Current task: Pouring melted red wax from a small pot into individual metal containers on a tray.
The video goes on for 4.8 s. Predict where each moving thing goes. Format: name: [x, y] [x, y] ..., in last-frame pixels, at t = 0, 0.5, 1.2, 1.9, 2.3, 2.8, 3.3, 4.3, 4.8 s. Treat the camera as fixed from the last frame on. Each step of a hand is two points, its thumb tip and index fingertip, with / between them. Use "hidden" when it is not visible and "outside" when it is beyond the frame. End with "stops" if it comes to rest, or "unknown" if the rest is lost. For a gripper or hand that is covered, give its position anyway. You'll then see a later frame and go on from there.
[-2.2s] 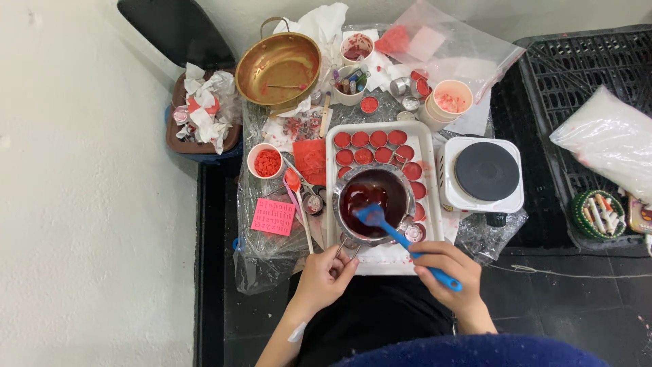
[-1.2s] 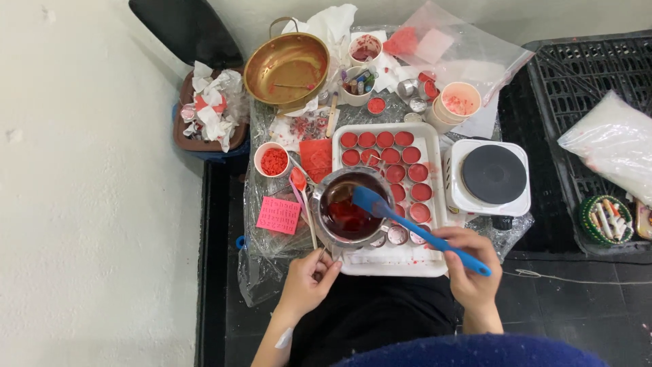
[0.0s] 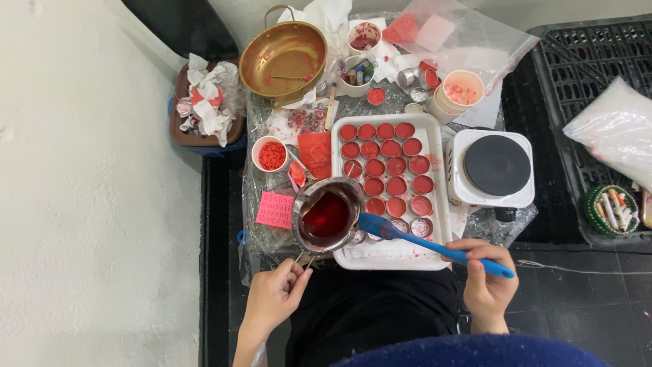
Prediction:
small steel melting pot: [329, 214] [331, 218] [331, 218] [333, 218] [332, 218] [332, 219] [325, 212] [293, 196] [300, 198]
blue silicone spatula: [435, 246] [427, 244] [416, 241] [417, 240] [417, 241] [416, 241] [436, 237] [406, 259] [404, 258]
left hand: [309, 272]/[298, 279] [310, 273]/[300, 280] [309, 275]/[297, 279] [310, 272]/[298, 277] [310, 273]/[298, 279] [308, 274]/[297, 278] [309, 270]/[298, 278] [295, 258]/[291, 268] [299, 261]/[294, 270]
right hand: [471, 258]/[471, 254] [463, 257]/[464, 252] [445, 255]/[446, 250] [446, 253]/[446, 250] [445, 253]/[446, 250] [445, 253]/[445, 251] [479, 247]/[473, 244] [425, 276]/[426, 273] [416, 278]/[422, 273]

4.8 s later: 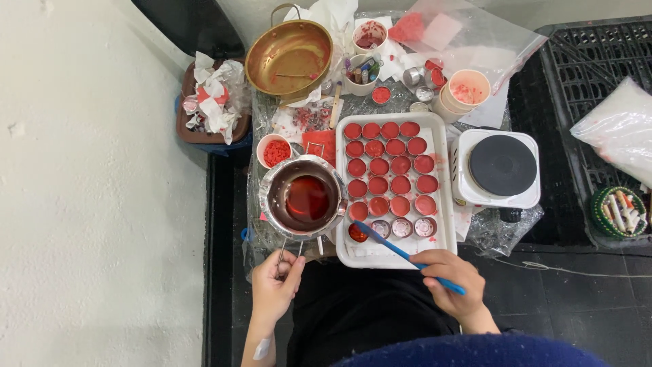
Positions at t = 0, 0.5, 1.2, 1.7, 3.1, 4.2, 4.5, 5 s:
small steel melting pot: [304, 197] [333, 203] [357, 212] [357, 212] [356, 211] [384, 208] stops
blue silicone spatula: [407, 256] [479, 248] [434, 229] [436, 229] [438, 229] [469, 234] stops
left hand: [302, 259]/[298, 268] [321, 261]/[312, 270] [337, 264]/[325, 271] [334, 262]/[323, 270] [333, 262]/[323, 267] [353, 255]/[340, 259] stops
right hand: [420, 276]/[425, 271] [550, 250]/[526, 251] [473, 244]/[468, 238] [472, 244]/[466, 236] [476, 241]/[470, 236] [504, 244]/[501, 240] stops

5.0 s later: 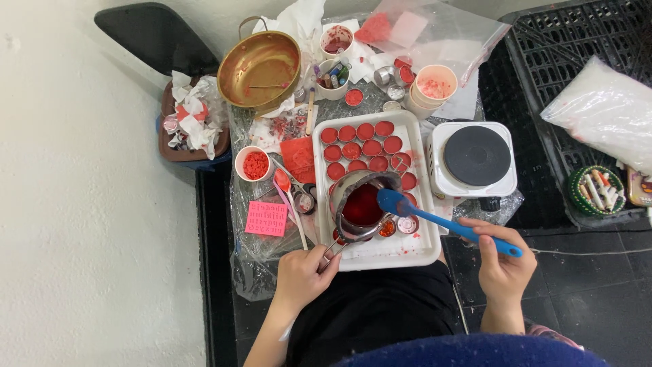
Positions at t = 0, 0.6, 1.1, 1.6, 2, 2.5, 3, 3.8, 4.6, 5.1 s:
small steel melting pot: [365, 205] [366, 205] [380, 200] [396, 200] [397, 200] [394, 198] [391, 194] [387, 190] [376, 187] [336, 188]
blue silicone spatula: [448, 224] [450, 224] [458, 223] [471, 223] [472, 222] [472, 221] [519, 234] [497, 232] [492, 238] [490, 247]
left hand: [338, 255]/[327, 262] [339, 254]/[328, 259] [351, 250]/[338, 257] [362, 248]/[350, 251] [362, 247]/[350, 252] [362, 247]/[350, 251] [360, 245]/[348, 252] [360, 242]/[349, 249] [354, 245]/[345, 252] [330, 254]/[325, 260]
right hand: [482, 232]/[478, 229] [483, 232]/[481, 228] [490, 231]/[487, 228] [507, 232]/[501, 227] [507, 230]/[502, 227] [509, 230]/[503, 226] [589, 245]/[561, 250] [567, 231]/[539, 237] [548, 243]/[528, 247] [543, 255]/[522, 256]

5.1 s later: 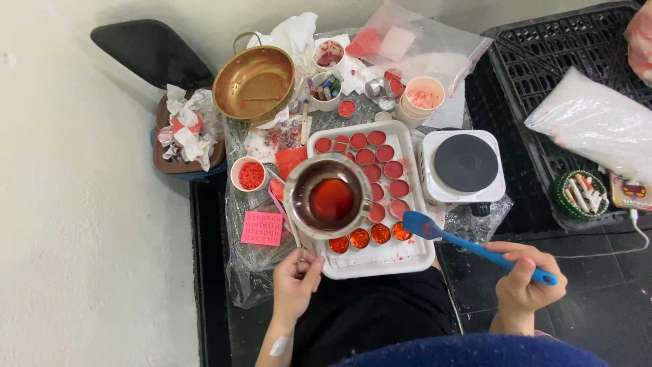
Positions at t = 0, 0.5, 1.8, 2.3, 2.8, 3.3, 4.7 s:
small steel melting pot: [328, 196] [267, 205] [263, 208] [266, 208] [269, 207] stops
blue silicone spatula: [478, 250] [478, 249] [465, 235] [459, 237] [455, 238] [450, 238] [461, 240]
left hand: [323, 261]/[318, 267] [278, 267]/[275, 275] [276, 271]/[272, 279] [278, 270]/[275, 279] [280, 268]/[277, 277] stops
right hand: [528, 256]/[509, 258] [534, 248]/[512, 255] [503, 250]/[497, 241] [491, 254]/[486, 243] [489, 255]/[482, 245] [481, 252]/[475, 244] [491, 254]/[486, 245]

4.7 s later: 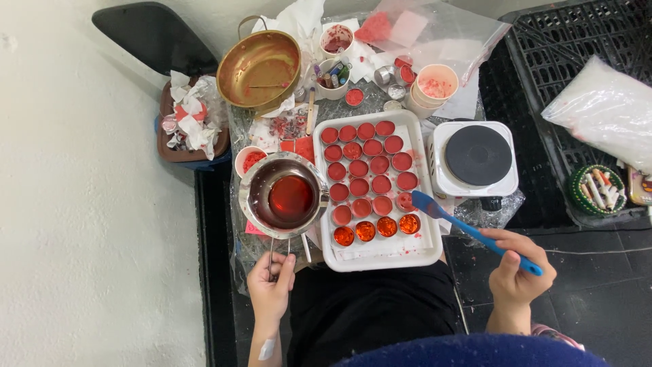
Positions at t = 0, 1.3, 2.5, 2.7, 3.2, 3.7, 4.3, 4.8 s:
small steel melting pot: [283, 195] [283, 195] [290, 193] [294, 194] [298, 194] [307, 194] [335, 199] [356, 202]
blue silicone spatula: [476, 234] [485, 232] [467, 193] [455, 194] [444, 194] [421, 200] [404, 214] [399, 234]
left hand: [292, 257]/[289, 267] [293, 256]/[289, 266] [298, 254]/[295, 264] [301, 254]/[297, 264] [303, 253]/[300, 264] [308, 255]/[304, 264] [326, 259]/[318, 267] [342, 262]/[332, 270]
right hand: [508, 250]/[502, 241] [528, 253]/[518, 243] [525, 216]/[507, 220] [514, 213]/[501, 215] [502, 213]/[488, 213] [481, 209]/[465, 213] [434, 226]/[429, 223] [410, 243]/[414, 239]

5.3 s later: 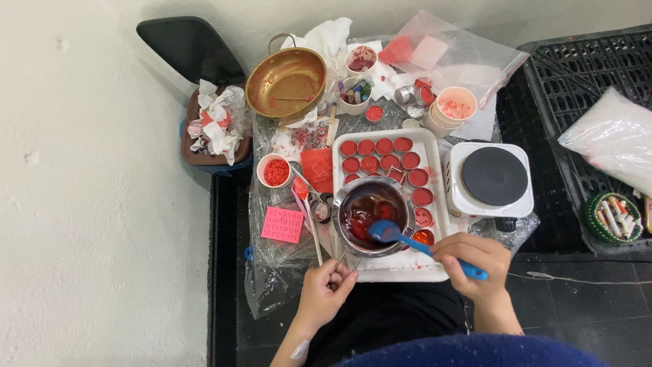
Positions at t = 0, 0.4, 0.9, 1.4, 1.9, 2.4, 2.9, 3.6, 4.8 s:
small steel melting pot: [373, 216] [371, 214] [376, 217] [383, 218] [379, 216] [359, 207] [357, 206] [350, 206] [359, 209]
blue silicone spatula: [427, 250] [426, 244] [427, 246] [420, 247] [417, 234] [411, 232] [409, 241] [397, 242] [399, 231]
left hand: [355, 274]/[347, 280] [354, 273]/[345, 281] [357, 276]/[349, 282] [362, 277]/[353, 283] [361, 275]/[352, 281] [349, 267]/[341, 276] [347, 266]/[339, 276] [342, 264]/[336, 273] [346, 268]/[339, 277]
right hand: [438, 251]/[438, 251] [434, 250]/[436, 250] [436, 246]/[437, 249] [431, 251]/[432, 253] [427, 243]/[430, 239] [421, 243]/[423, 239] [419, 248]/[421, 246] [403, 256]/[406, 250] [407, 252]/[410, 242]

